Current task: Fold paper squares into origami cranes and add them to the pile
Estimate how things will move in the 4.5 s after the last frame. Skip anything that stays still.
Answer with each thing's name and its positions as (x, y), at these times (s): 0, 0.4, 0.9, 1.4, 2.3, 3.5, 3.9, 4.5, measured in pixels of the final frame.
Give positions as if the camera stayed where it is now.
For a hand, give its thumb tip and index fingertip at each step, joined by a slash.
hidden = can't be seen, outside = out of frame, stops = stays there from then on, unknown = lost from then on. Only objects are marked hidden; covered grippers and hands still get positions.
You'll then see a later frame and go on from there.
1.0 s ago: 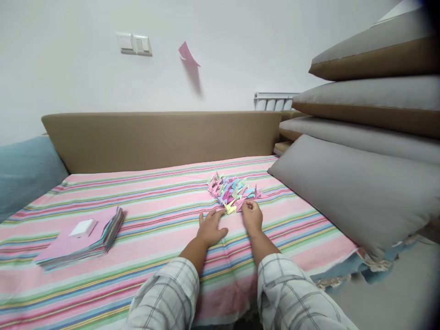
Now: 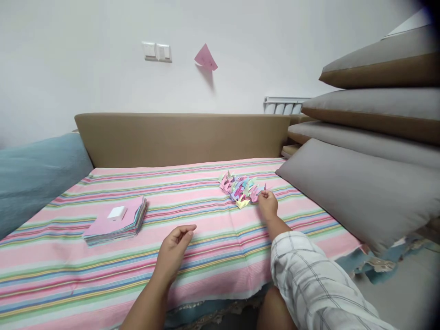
pink paper square: (113, 219) (113, 219) (113, 219) (113, 219) (112, 218) (137, 203) (142, 199) (205, 236)
pink origami crane: (254, 195) (250, 198) (248, 202) stops
left hand: (193, 231)/(194, 228) (197, 232)/(198, 230) (193, 230)/(195, 228) (141, 226)/(144, 223) (128, 218)/(126, 214) (122, 208)/(119, 212) (141, 198)/(144, 198) (207, 256)/(211, 255)
right hand: (260, 194)/(261, 192) (253, 196)/(254, 195) (260, 194)/(259, 195) (246, 204)/(246, 204) (223, 213)/(223, 213) (223, 212)/(222, 212) (223, 211)/(221, 212) (225, 239)/(217, 221)

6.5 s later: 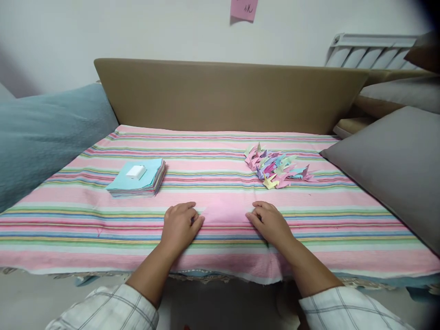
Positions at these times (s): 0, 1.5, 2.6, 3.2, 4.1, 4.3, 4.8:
left hand: (202, 218)/(196, 225) (238, 255)/(238, 227) (239, 256)/(238, 227) (235, 257)/(237, 228) (202, 222)/(203, 209) (201, 222)/(203, 211) (199, 222)/(202, 222)
right hand: (248, 213)/(254, 222) (237, 238)/(225, 225) (252, 227)/(239, 218) (242, 231)/(231, 225) (248, 221)/(246, 210) (250, 220)/(248, 209) (253, 221)/(251, 220)

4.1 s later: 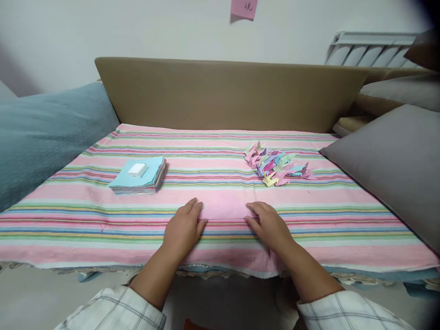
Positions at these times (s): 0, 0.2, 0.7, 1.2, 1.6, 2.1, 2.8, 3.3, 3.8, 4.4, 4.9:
pink paper square: (224, 207) (225, 207) (227, 209) (225, 216) (223, 213) (225, 212) (228, 214) (228, 216) (225, 212) stops
left hand: (203, 218)/(203, 206) (202, 218)/(203, 207) (200, 218)/(203, 218) (197, 216)/(203, 217) (226, 247)/(233, 241) (216, 235)/(223, 237) (206, 232)/(212, 233) (199, 231)/(212, 220) (207, 221)/(204, 224) (207, 218)/(201, 224) (213, 222)/(218, 219)
right hand: (248, 217)/(245, 206) (250, 216)/(248, 205) (253, 217)/(250, 216) (255, 220)/(244, 220) (254, 222)/(242, 218) (255, 224)/(243, 219) (252, 229)/(239, 218) (249, 230)/(237, 216) (245, 220)/(243, 222) (242, 214)/(248, 222) (241, 215)/(247, 220)

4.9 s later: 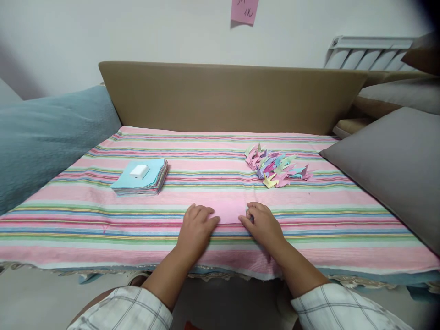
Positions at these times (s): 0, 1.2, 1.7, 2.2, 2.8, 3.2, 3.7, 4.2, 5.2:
pink paper square: (226, 213) (224, 212) (224, 212) (224, 213) (224, 213) (226, 213) (224, 212) (227, 218) (226, 222)
left hand: (214, 223)/(219, 220) (216, 229)/(223, 224) (204, 226)/(209, 227) (196, 225)/(203, 222) (207, 223)/(202, 211) (206, 223)/(204, 213) (200, 224)/(201, 226) (196, 221)/(202, 224) (216, 245)/(216, 242)
right hand: (242, 216)/(248, 222) (245, 225)/(235, 225) (254, 222)/(245, 225) (254, 222)/(244, 224) (245, 220)/(245, 210) (246, 221)/(245, 217) (250, 223)/(243, 223) (249, 219)/(240, 222) (250, 223)/(239, 222)

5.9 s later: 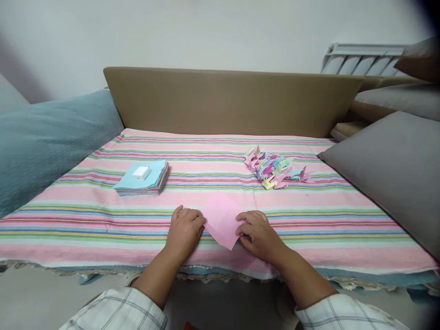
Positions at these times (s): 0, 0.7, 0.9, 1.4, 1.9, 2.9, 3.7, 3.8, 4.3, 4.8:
pink paper square: (224, 220) (226, 219) (226, 218) (226, 216) (226, 211) (225, 210) (225, 209) (226, 209) (224, 210) (223, 212)
left hand: (201, 222)/(207, 224) (201, 222)/(207, 224) (201, 222)/(207, 223) (202, 223)/(207, 223) (203, 222)/(203, 225) (202, 216)/(196, 222) (205, 222)/(214, 217) (213, 228)/(223, 223) (225, 243)/(229, 232) (224, 248)/(229, 231)
right hand: (244, 235)/(237, 236) (245, 230)/(236, 218) (248, 226)/(238, 217) (250, 221)/(242, 218) (248, 219)/(244, 219) (248, 214)/(251, 220) (247, 215)/(252, 221) (247, 215)/(252, 221) (244, 218)/(242, 215) (236, 229)/(225, 223)

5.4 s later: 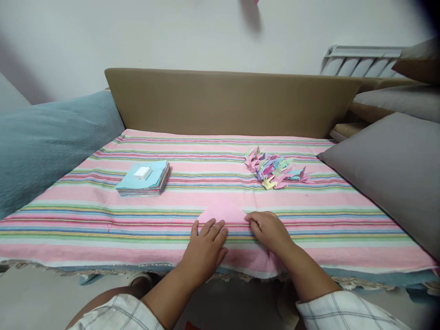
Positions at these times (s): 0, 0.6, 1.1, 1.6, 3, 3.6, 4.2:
pink paper square: (225, 211) (225, 210) (225, 210) (224, 212) (225, 224) stops
left hand: (226, 247)/(230, 231) (206, 224)/(207, 217) (203, 221)/(203, 212) (199, 223)/(202, 220) (217, 242)/(221, 245) (203, 232)/(212, 233) (203, 230)/(209, 227)

